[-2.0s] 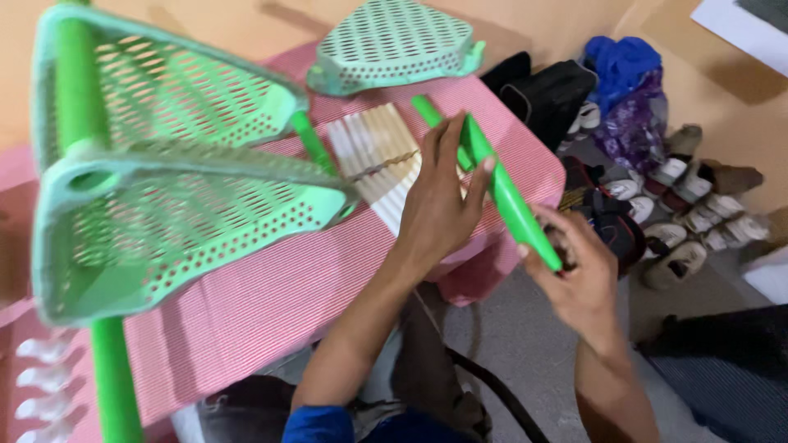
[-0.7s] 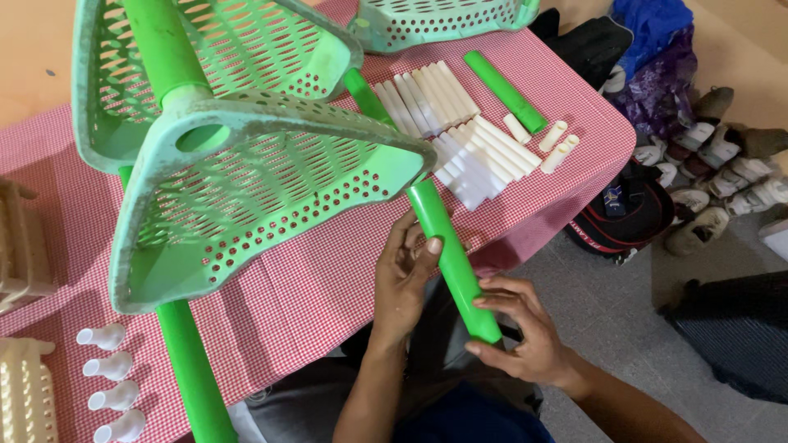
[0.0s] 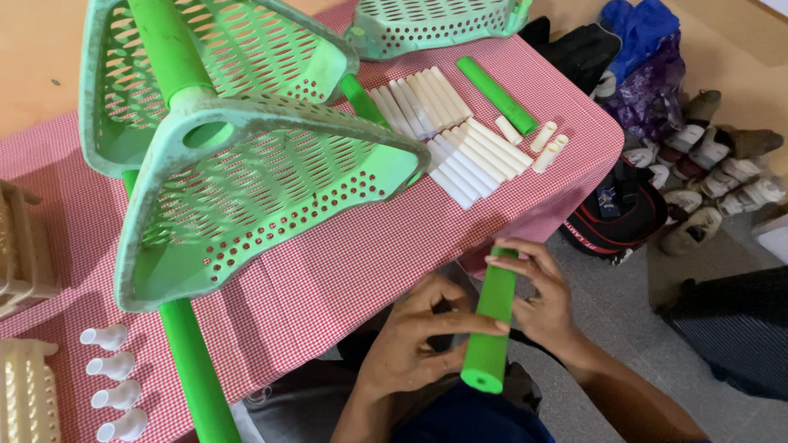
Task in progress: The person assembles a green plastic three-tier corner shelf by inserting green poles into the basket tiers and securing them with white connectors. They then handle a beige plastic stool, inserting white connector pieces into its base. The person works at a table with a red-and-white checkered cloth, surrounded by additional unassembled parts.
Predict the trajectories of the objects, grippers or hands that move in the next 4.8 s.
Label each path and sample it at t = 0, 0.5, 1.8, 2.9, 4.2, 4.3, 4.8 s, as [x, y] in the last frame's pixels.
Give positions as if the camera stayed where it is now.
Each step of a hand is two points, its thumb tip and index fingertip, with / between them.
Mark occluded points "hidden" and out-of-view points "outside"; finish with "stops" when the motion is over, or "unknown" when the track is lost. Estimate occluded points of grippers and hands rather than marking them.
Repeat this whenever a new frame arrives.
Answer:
green plastic pole: [492, 320] [490, 284] [479, 238] [448, 234] [440, 227] stops
left hand: [481, 364]/[497, 325] [474, 345]/[496, 331] [419, 221]/[392, 182] [415, 222]/[384, 187] [375, 220]/[359, 188] [375, 219]/[359, 190] [381, 216]/[352, 190]
right hand: [485, 287]/[489, 259] [502, 235]/[483, 213] [504, 286]/[509, 247] [462, 287]/[473, 251] [455, 268]/[463, 232] [455, 264]/[462, 228] [450, 272]/[459, 225]

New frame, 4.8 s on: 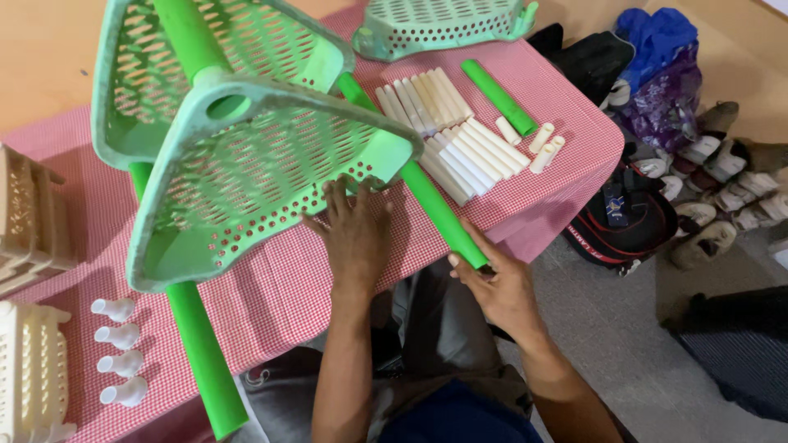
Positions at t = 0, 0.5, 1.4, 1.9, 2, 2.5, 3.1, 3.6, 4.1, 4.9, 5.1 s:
green plastic pole: [443, 215] [455, 234] stops
green plastic pole: [499, 97] [499, 97] [498, 110] [497, 112] [499, 113] [542, 71] [553, 174] [337, 284] [318, 266] stops
left hand: [390, 207]/[363, 181] [487, 189]/[469, 161] [477, 75]/[473, 72] [495, 73]/[485, 64] [496, 75]/[487, 65] [523, 33]/[506, 21] [512, 142]/[487, 89] [261, 328]/[208, 308] [252, 316]/[206, 296] [241, 315]/[206, 287] [243, 315]/[207, 286]
right hand: [453, 263]/[464, 218] [558, 193]/[571, 160] [511, 104]/[517, 96] [501, 107]/[508, 93] [501, 107]/[509, 83] [539, 72]/[554, 40] [585, 193]/[576, 159] [421, 263]/[412, 231] [409, 240]/[402, 219] [400, 246]/[397, 218] [401, 250]/[398, 217]

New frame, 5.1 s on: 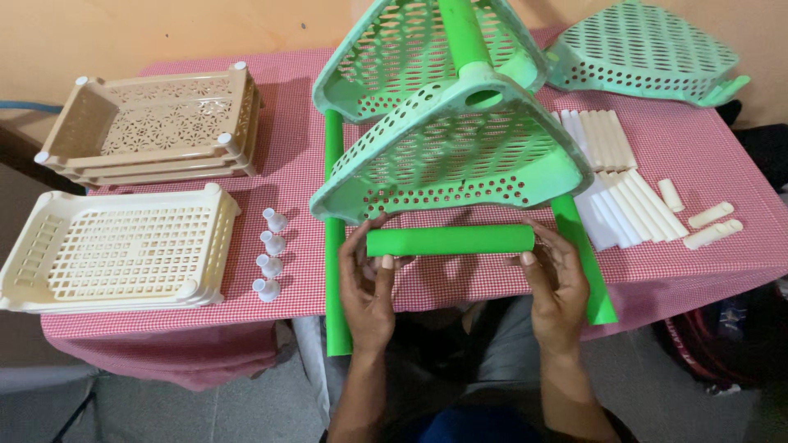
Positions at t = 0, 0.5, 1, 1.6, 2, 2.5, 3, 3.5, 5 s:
green plastic pole: [451, 240] [460, 243] [466, 247] [487, 273] [472, 254] [471, 249] [484, 302] [486, 274] [516, 215]
left hand: [387, 256]/[368, 222] [405, 256]/[378, 221] [438, 245]/[422, 209] [499, 321]/[500, 292] [479, 324]/[492, 319] [446, 291]/[447, 275] [449, 277]/[451, 251] [469, 262]/[465, 231] [454, 104]/[438, 94]
right hand: [527, 255]/[535, 226] [521, 263]/[535, 236] [502, 288]/[515, 264] [515, 281]/[500, 241] [495, 242]/[464, 215] [481, 255]/[475, 218] [495, 323]/[496, 308] [567, 355]/[516, 267] [529, 363]/[537, 217]

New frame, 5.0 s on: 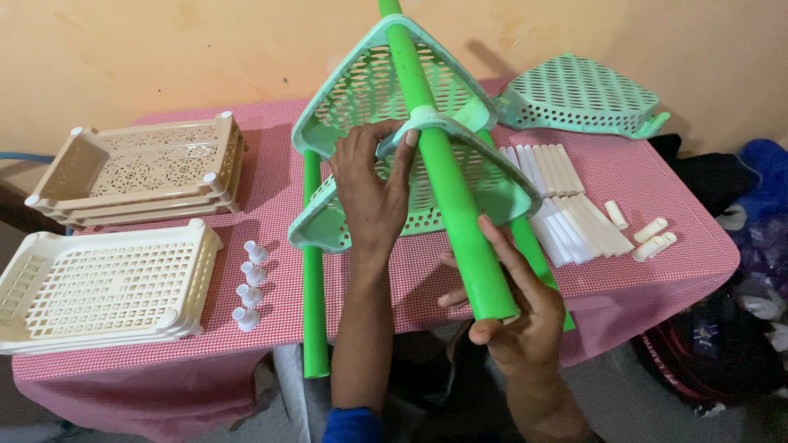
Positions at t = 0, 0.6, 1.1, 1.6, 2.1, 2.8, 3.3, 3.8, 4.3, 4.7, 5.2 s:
green plastic pole: [539, 262] [539, 262] [539, 262] [539, 262] [530, 250] [509, 220] [522, 209] stops
green plastic pole: [464, 219] [449, 206] [461, 208] [461, 208] [442, 168] [424, 135] [440, 137] stops
partly assembled green corner shelf: [409, 158] [409, 158] [409, 158] [407, 149] [403, 127] [402, 117] [411, 120] stops
left hand: [415, 136]/[401, 128] [409, 133]/[398, 127] [383, 231]/[355, 194] [329, 221]/[300, 172] [308, 174]/[310, 156] [312, 152]/[317, 139] [420, 239]/[386, 198] [581, 264]/[558, 214] [627, 202]/[612, 158] [629, 208]/[620, 179] [603, 218]/[610, 193]
right hand: [479, 337]/[486, 225] [451, 311]/[462, 189] [568, 251]/[574, 189] [496, 193]/[508, 148] [503, 154]/[502, 129] [486, 137]/[482, 115] [511, 210]/[534, 162] [593, 260]/[621, 211] [690, 228]/[725, 194] [661, 203]/[664, 182] [612, 223]/[622, 209]

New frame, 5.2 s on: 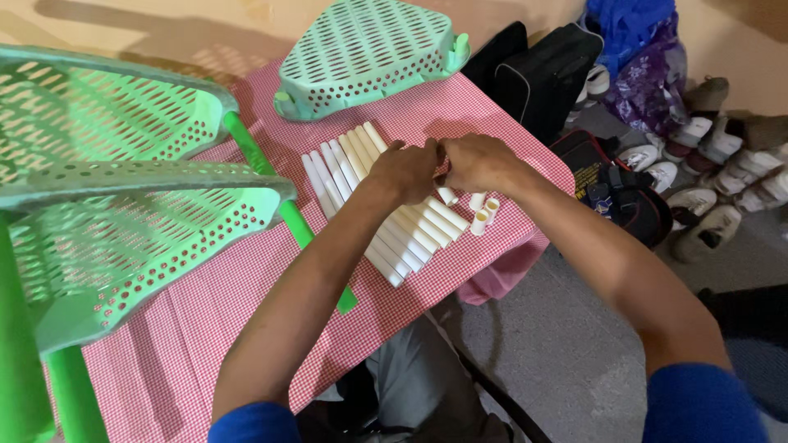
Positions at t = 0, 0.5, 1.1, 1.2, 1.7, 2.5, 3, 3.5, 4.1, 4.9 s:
green triangular basket tier: [366, 55] [366, 55] [366, 55] [366, 55] [366, 55] [375, 43] [376, 52] outside [489, 192] outside
short white connector tube: [446, 192] [455, 182] [458, 197] [460, 199] stops
left hand: [432, 185]/[430, 149] [421, 170]/[427, 139] [428, 192]/[441, 177] [431, 195]/[440, 181] [430, 191]/[448, 174] [335, 57]/[289, 45] [319, 69]/[290, 81] [383, 11]/outside [385, 318]/[265, 345] outside
right hand: [439, 189]/[447, 163] [452, 180]/[443, 167] [464, 202]/[456, 195] [464, 204]/[457, 198] [456, 204]/[453, 174] [452, 39]/[480, 21] [452, 42]/[454, 41] [560, 8]/[564, 0] [732, 162]/[694, 108] [420, 349]/[421, 278]

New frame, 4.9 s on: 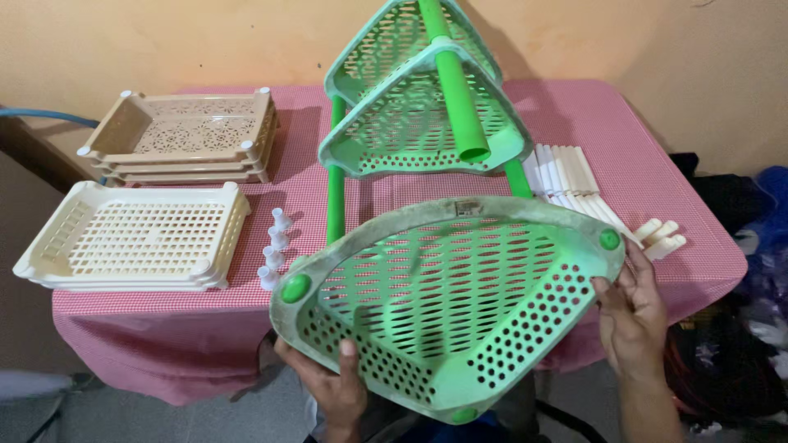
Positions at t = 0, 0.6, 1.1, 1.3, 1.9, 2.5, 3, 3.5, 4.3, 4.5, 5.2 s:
partly assembled green corner shelf: [419, 103] [419, 103] [419, 103] [419, 103] [419, 103] [419, 103] [418, 105] [415, 107] [445, 110] stops
green triangular basket tier: [446, 302] [446, 281] [482, 284] [514, 282] [495, 254] [446, 249] [443, 232] [430, 227] [473, 224] [464, 218] [495, 270]
left hand: [348, 344]/[297, 317] [357, 324]/[324, 302] [452, 305]/[502, 257] [502, 303]/[582, 246] [450, 266]/[464, 226] [425, 170]/[454, 121] [451, 176]/[486, 142] [451, 166]/[487, 136] [552, 280]/[596, 241] [565, 259]/[613, 215] [529, 223]/[526, 220]
right hand: [599, 281]/[619, 240] [571, 285]/[602, 249] [551, 326]/[665, 309] [589, 290]/[726, 296] [562, 270]/[638, 249] [538, 246]/[528, 207] [528, 214]/[530, 178] [517, 200]/[518, 172] [546, 273]/[617, 253] [533, 276]/[585, 247] [514, 291]/[536, 270]

